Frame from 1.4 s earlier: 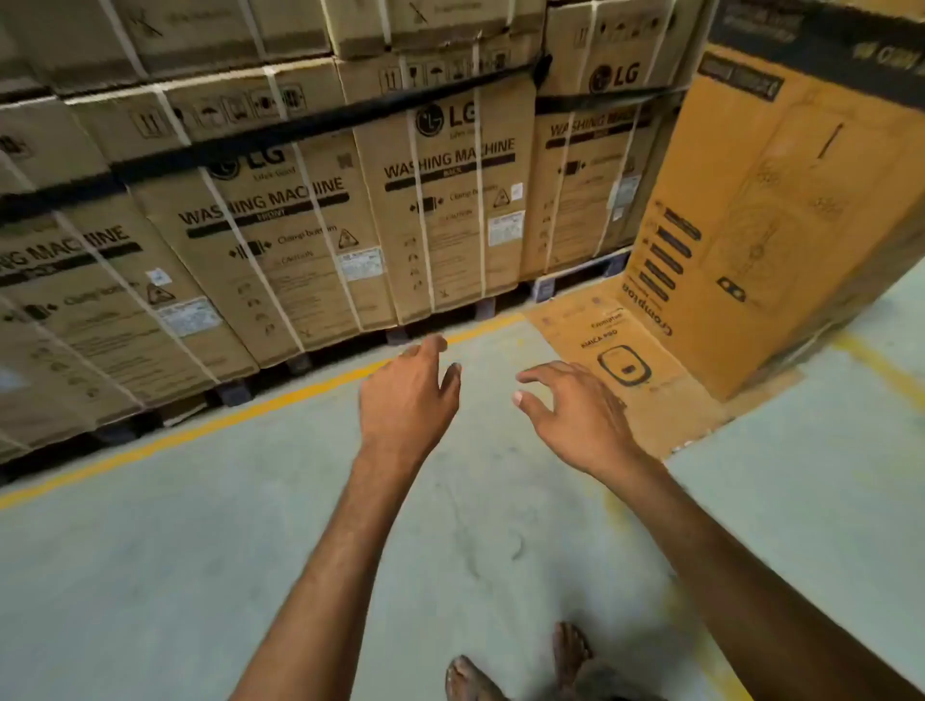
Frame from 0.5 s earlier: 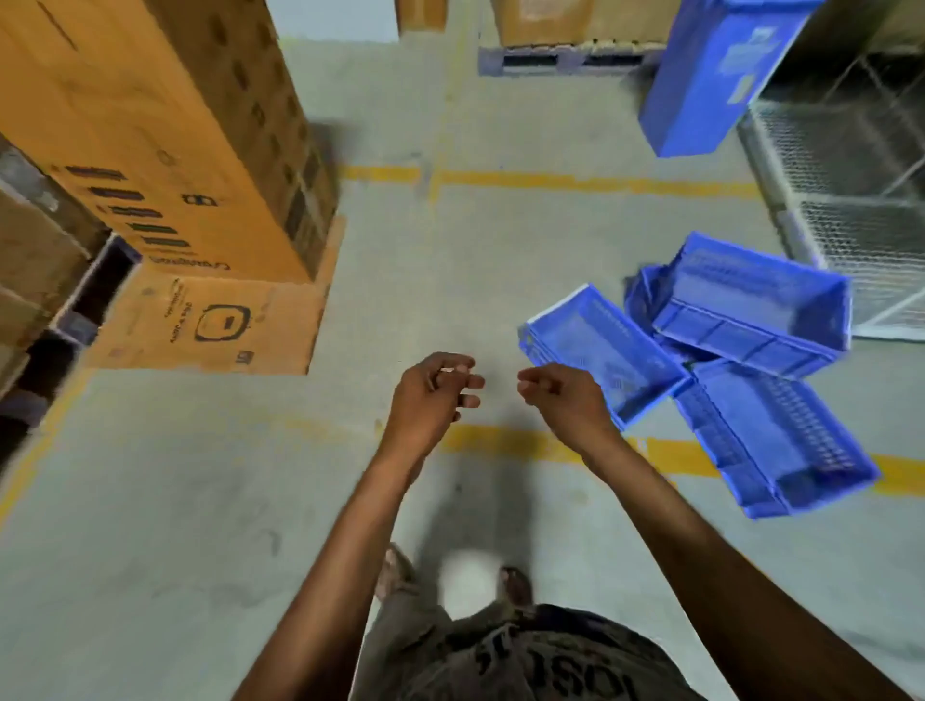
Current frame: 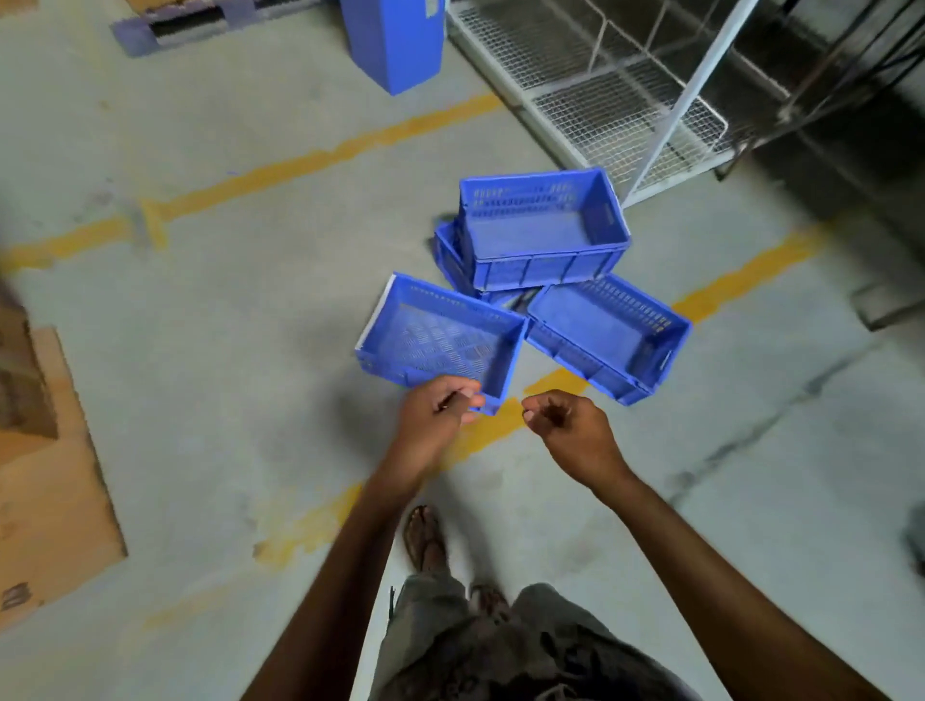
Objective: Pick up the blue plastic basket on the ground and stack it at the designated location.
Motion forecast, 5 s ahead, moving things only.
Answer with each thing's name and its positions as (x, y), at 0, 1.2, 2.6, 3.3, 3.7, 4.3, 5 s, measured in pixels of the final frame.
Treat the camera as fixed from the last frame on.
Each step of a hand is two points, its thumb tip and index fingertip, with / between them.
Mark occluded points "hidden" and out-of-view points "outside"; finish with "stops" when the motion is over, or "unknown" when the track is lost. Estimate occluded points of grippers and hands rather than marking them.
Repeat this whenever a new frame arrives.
blue plastic basket with broken handle: (542, 228) (552, 203) (294, 322) outside outside outside outside
left hand: (464, 398)/(473, 396) (557, 240)/(556, 239) (332, 502)/(321, 468) outside outside outside outside
right hand: (527, 416)/(523, 413) (557, 268)/(554, 251) (466, 396)/(430, 395) outside outside outside outside

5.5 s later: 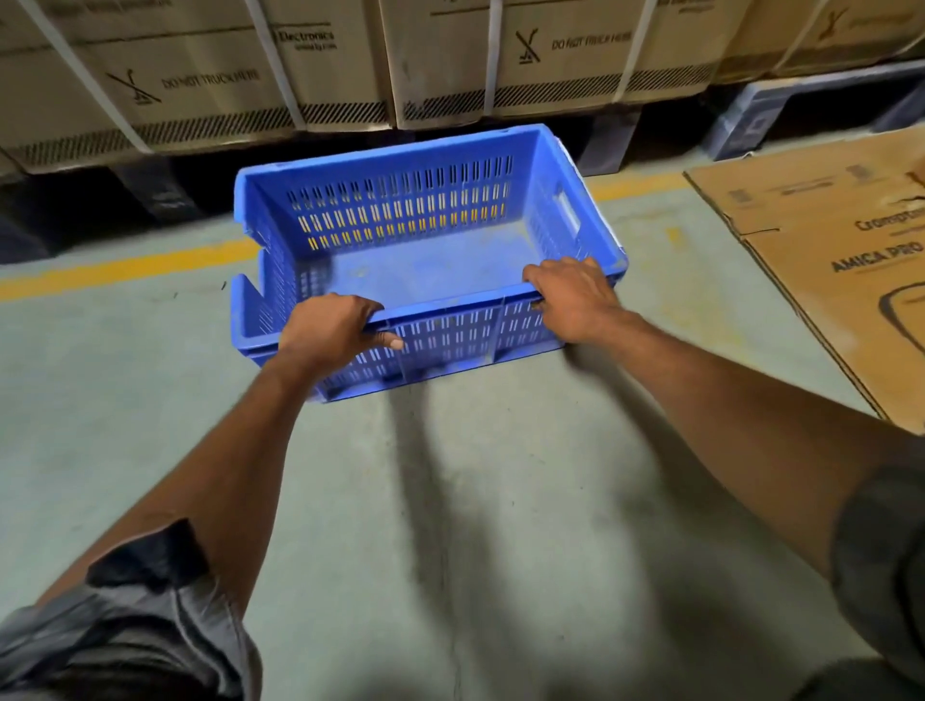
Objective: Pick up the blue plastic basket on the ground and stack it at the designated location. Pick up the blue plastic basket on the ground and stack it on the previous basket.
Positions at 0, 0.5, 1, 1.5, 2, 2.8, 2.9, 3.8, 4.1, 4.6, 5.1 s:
blue plastic basket with broken handle: (429, 260) (429, 257) (417, 188) stops
left hand: (408, 343)/(372, 325) (403, 346)/(372, 321) (400, 280)/(342, 205) unknown
right hand: (549, 304)/(536, 290) (541, 309)/(533, 285) (674, 306)/(641, 252) unknown

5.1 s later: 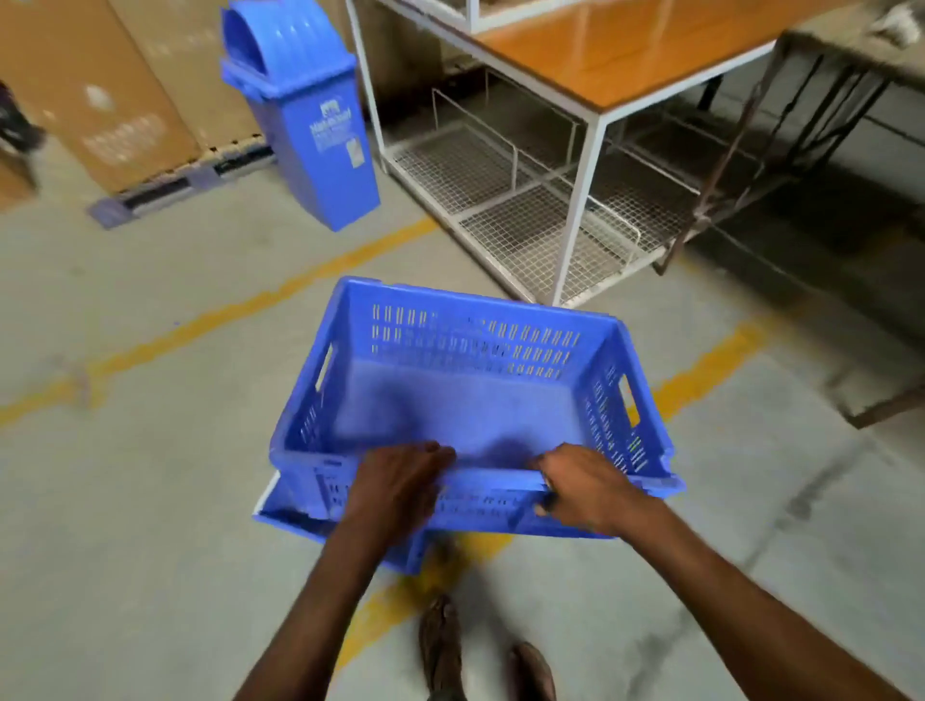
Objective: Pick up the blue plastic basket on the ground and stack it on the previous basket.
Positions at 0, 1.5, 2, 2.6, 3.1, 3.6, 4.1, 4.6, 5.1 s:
blue plastic basket with chipped corner: (470, 409) outside hidden outside outside outside outside outside outside

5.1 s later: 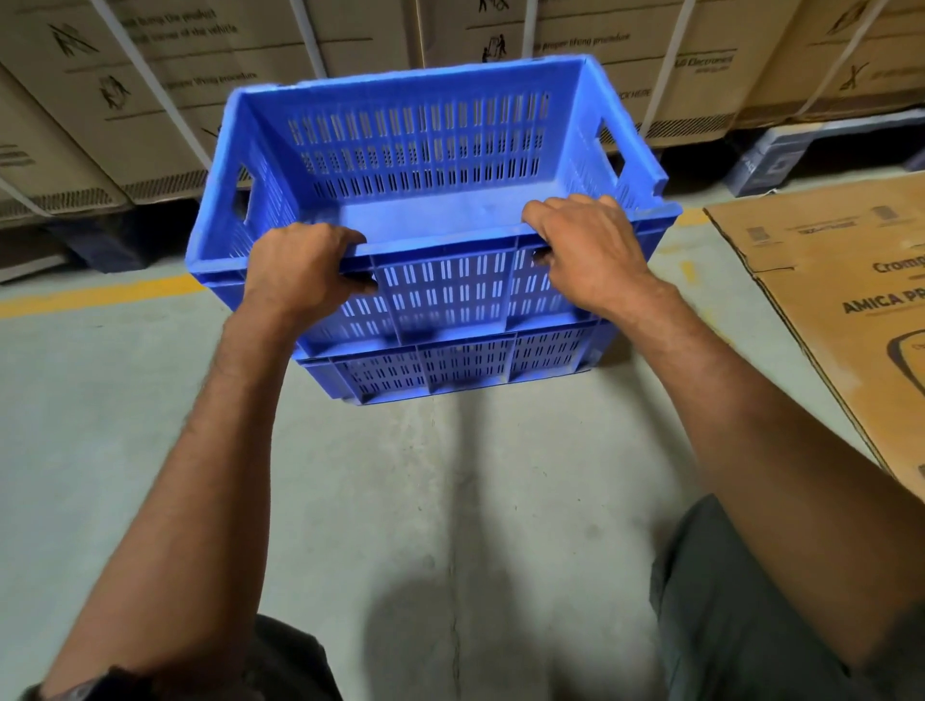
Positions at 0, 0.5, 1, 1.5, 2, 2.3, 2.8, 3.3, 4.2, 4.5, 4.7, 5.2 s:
blue plastic basket with chipped corner: (431, 210) (436, 187) (420, 153) stops
left hand: (377, 283)/(356, 246) (379, 284)/(357, 269) (277, 168)/(245, 111) unknown
right hand: (559, 257)/(541, 238) (573, 263)/(548, 233) (550, 172)/(531, 77) unknown

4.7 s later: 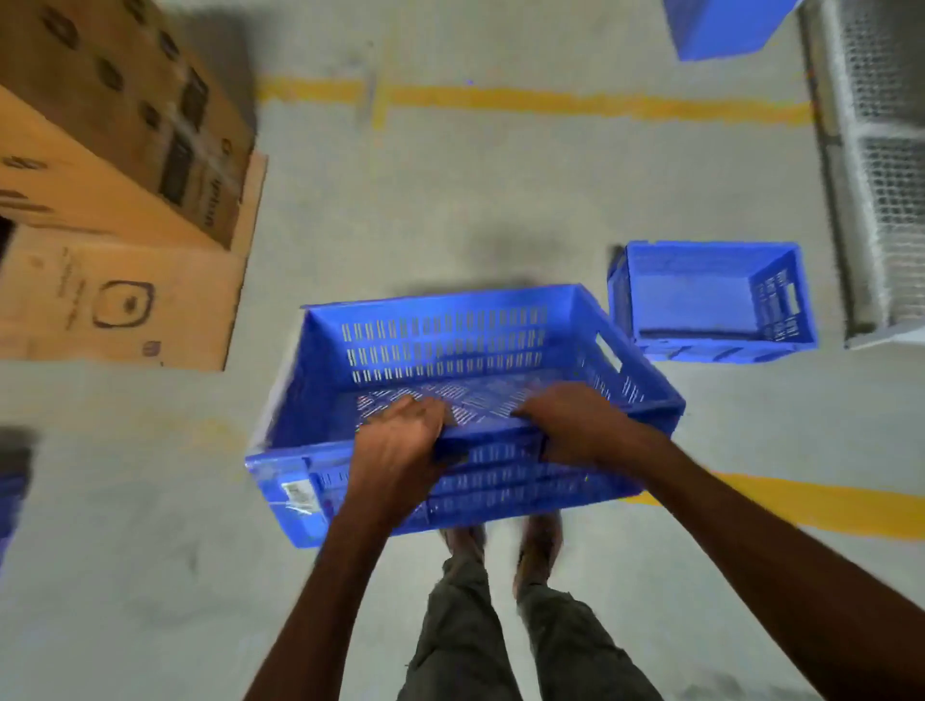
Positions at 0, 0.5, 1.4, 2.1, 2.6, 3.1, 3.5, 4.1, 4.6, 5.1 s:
blue plastic basket with white edge and lattice bottom: (462, 409) (69, 494) outside outside outside outside outside outside outside outside
left hand: (467, 463)/(439, 438) outside outside outside outside outside outside outside outside outside
right hand: (544, 446)/(523, 428) (36, 627)/(32, 584) outside outside outside outside outside outside outside outside

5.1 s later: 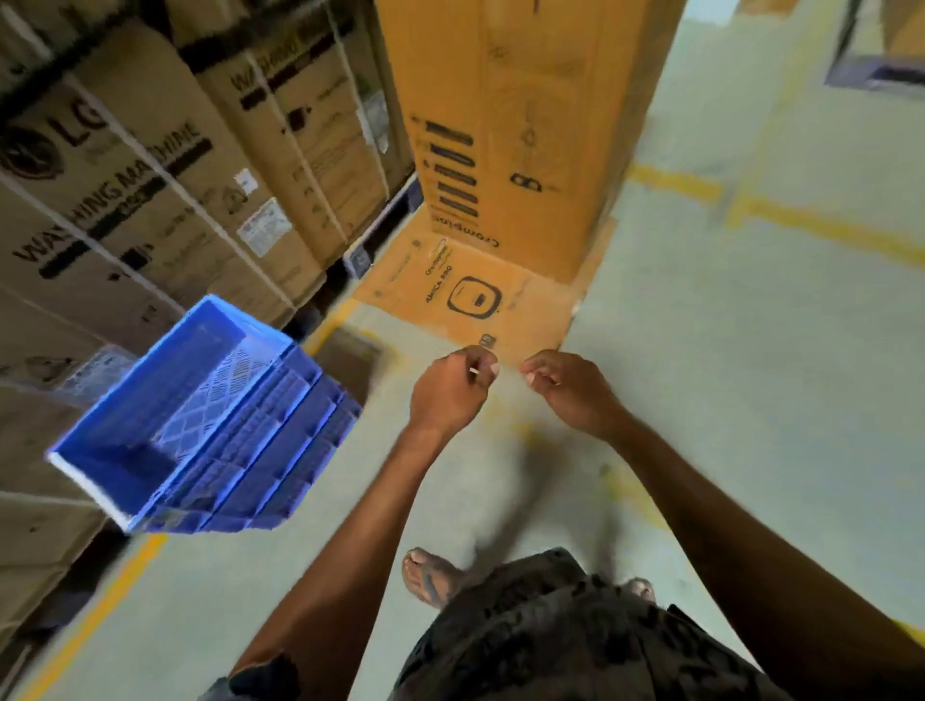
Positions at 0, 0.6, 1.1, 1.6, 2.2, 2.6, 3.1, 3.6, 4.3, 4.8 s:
blue plastic basket with notched long rim: hidden outside outside outside outside outside outside outside (792, 465) (536, 459)
left hand: (509, 369)/(509, 370) outside outside outside outside outside outside outside (691, 534)/(660, 542) (421, 580)/(403, 594)
right hand: (544, 382)/(536, 378) outside outside outside outside outside outside outside outside (675, 377)/(666, 352)

